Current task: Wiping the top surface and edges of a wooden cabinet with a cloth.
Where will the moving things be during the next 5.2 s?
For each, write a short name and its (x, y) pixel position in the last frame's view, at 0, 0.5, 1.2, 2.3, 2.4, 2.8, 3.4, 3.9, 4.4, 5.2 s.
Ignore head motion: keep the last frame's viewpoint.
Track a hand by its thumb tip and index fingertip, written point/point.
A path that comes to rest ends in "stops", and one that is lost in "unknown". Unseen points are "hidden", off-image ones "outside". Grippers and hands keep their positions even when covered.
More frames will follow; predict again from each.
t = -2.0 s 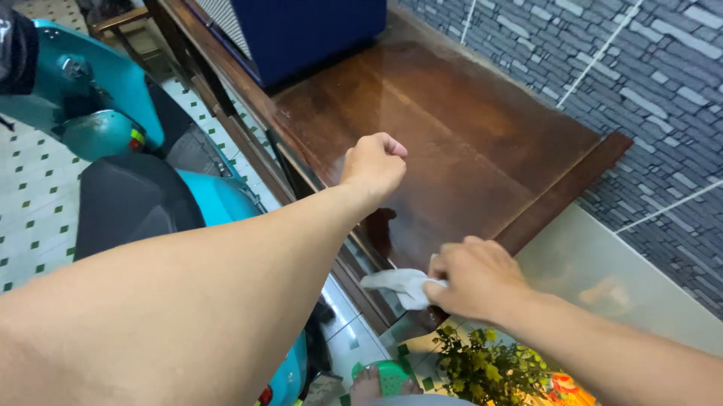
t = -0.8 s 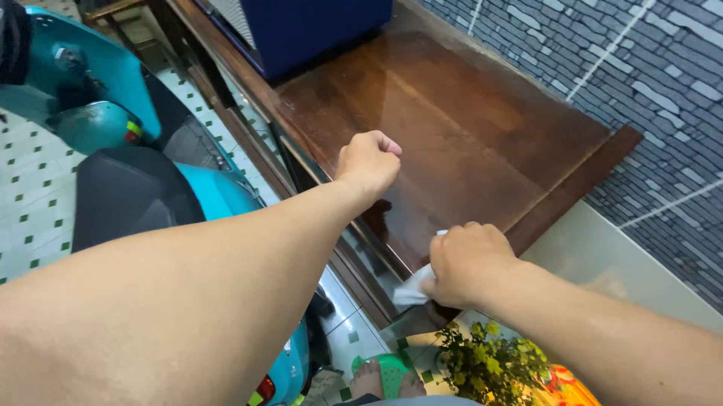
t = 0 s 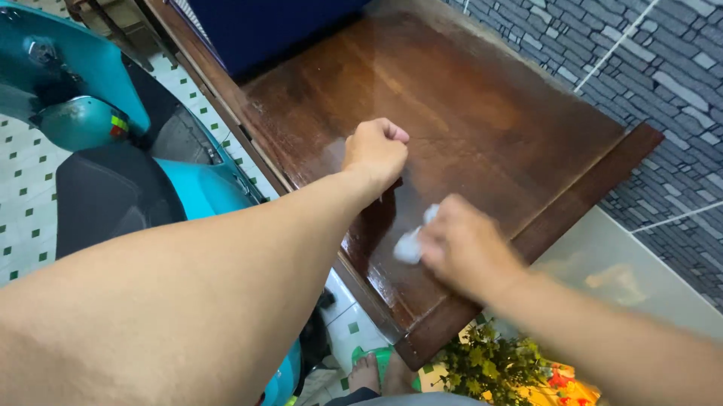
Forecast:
small white cleaning cloth: (411, 244) (396, 183) (391, 133) (287, 166) (283, 147) (314, 230) (359, 298) (338, 235) (336, 233) (371, 259)
left hand: (389, 148)/(399, 141) (354, 139)/(358, 128) (310, 152)/(254, 154) (243, 144)/(264, 155) (237, 139)/(262, 156) (230, 145)/(255, 158) (245, 144)/(266, 146) (259, 140)/(279, 146) (271, 141)/(289, 148) (284, 141)/(299, 149)
right hand: (434, 237)/(439, 230) (424, 194)/(433, 192) (416, 140)/(416, 137) (294, 165)/(292, 156) (286, 153)/(286, 146) (320, 226)/(317, 220) (353, 279)/(343, 278) (336, 223)/(330, 221) (341, 228)/(333, 226) (371, 248)/(363, 248)

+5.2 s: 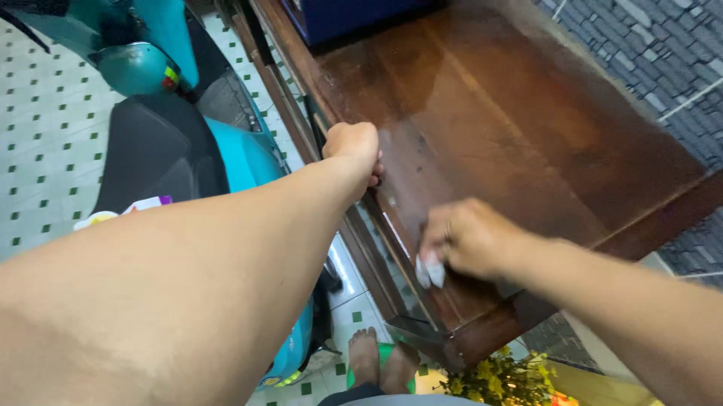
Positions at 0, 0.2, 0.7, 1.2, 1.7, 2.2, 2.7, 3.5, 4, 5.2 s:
small white cleaning cloth: (430, 271) (467, 327) (506, 286) (594, 203) (479, 218) (392, 240) (462, 189) (377, 218) (358, 171) (381, 214)
left hand: (360, 133)/(371, 144) (366, 134)/(377, 140) (393, 137)/(402, 141) (397, 138)/(409, 150) (382, 139)/(397, 151) (379, 135)/(393, 148) (364, 124)/(376, 127) (325, 130)/(336, 131) (298, 133)/(312, 138) (336, 134)/(348, 135)
right hand: (431, 260)/(423, 258) (474, 306)/(461, 304) (523, 292)/(510, 289) (601, 215)/(599, 203) (494, 225)/(495, 215) (413, 239)/(415, 233) (479, 202)/(486, 198) (400, 212)/(402, 205) (376, 166)/(373, 161) (393, 209)/(384, 209)

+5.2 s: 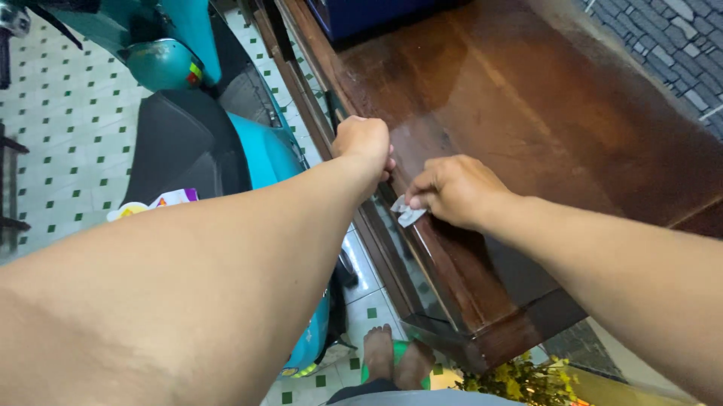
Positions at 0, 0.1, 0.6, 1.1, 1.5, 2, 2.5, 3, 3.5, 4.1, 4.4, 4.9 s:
small white cleaning cloth: (408, 211) (412, 226) (416, 226) (487, 291) (439, 237) (546, 178) (626, 164) (560, 158) (434, 186) (383, 156) (391, 223) (391, 215)
left hand: (366, 130)/(376, 131) (371, 132)/(382, 133) (375, 135)/(386, 136) (396, 135)/(409, 141) (400, 134)/(411, 133) (398, 134)/(407, 132) (395, 134)/(401, 132) (359, 138)/(340, 132) (356, 127)/(362, 145) (351, 111)/(361, 121) (355, 115)/(354, 118) (356, 107)/(347, 111)
right hand: (420, 206)/(411, 206) (423, 218)/(418, 217) (426, 222)/(421, 222) (499, 278)/(489, 271) (471, 234)/(472, 231) (556, 192)/(563, 194) (627, 174)/(630, 172) (556, 169)/(561, 171) (450, 192)/(453, 189) (390, 164)/(394, 161) (400, 217)/(395, 214) (412, 197)/(402, 199)

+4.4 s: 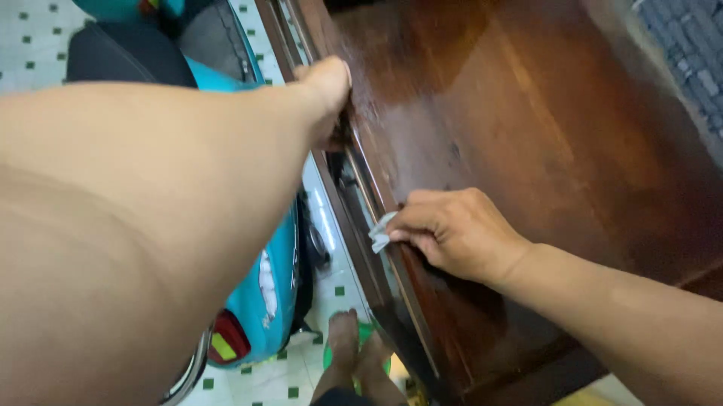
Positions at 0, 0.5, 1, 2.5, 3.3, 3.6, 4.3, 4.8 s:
small white cleaning cloth: (383, 231) (385, 221) (377, 176) (417, 235) (462, 318) (430, 188) (445, 249) (655, 307)
left hand: (348, 71)/(347, 73) (350, 60)/(338, 61) (348, 43)/(328, 54) (345, 42)/(325, 51) (369, 138)/(352, 140) (388, 140)/(365, 162) (386, 155)/(360, 142) (480, 166)/(469, 119)
right hand: (395, 224)/(390, 220) (414, 200)/(400, 203) (401, 160)/(395, 168) (443, 221)/(432, 225) (484, 305)/(486, 307) (449, 189)/(449, 184) (455, 253)/(460, 246) (656, 312)/(645, 303)

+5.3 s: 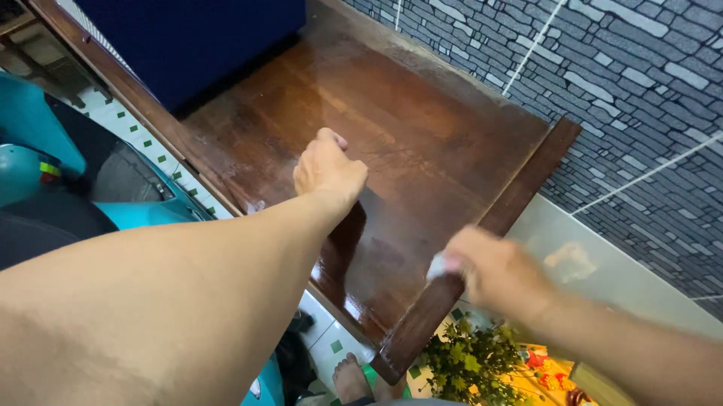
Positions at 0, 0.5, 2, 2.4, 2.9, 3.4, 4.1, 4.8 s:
small white cleaning cloth: (438, 266) (458, 232) (432, 221) (366, 163) (250, 152) (186, 114) (276, 176) (358, 213)
left hand: (346, 167)/(337, 143) (363, 156)/(355, 126) (346, 159)/(353, 149) (371, 154)/(369, 144) (248, 160)/(242, 156) (187, 132)/(184, 123) (254, 193)/(254, 188) (327, 229)/(334, 214)
right hand: (455, 265)/(451, 263) (480, 231)/(476, 227) (455, 209)/(453, 209) (375, 155)/(365, 155) (335, 177)/(347, 111) (330, 179)/(343, 115) (332, 182)/(343, 119) (350, 157)/(357, 116)

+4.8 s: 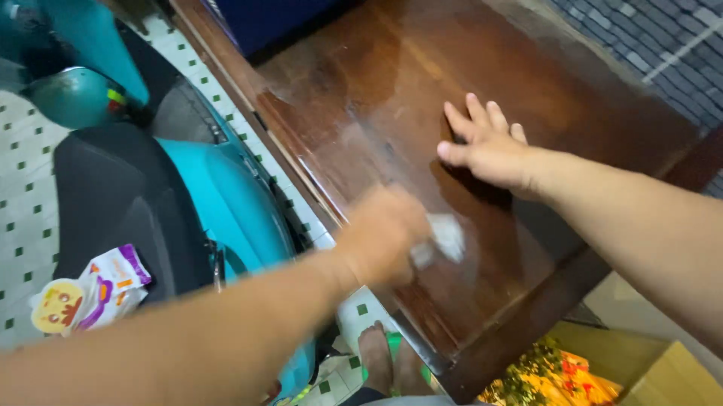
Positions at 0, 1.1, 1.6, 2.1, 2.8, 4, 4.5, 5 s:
small white cleaning cloth: (443, 237) (530, 218) (533, 169) (512, 163) (579, 292) (555, 386) (554, 387) (552, 376)
left hand: (402, 246)/(414, 231) (479, 215)/(480, 204) (486, 177)/(489, 173) (485, 180)/(483, 172) (537, 242)/(555, 239) (499, 309)/(497, 312) (502, 300)/(504, 303) (490, 282)/(498, 286)
right hand: (440, 161)/(457, 107) (639, 179)/(631, 166) (662, 179)/(651, 166) (656, 179)/(646, 166) (581, 267)/(575, 244) (562, 388)/(556, 376) (558, 384)/(561, 376) (573, 378)/(567, 373)

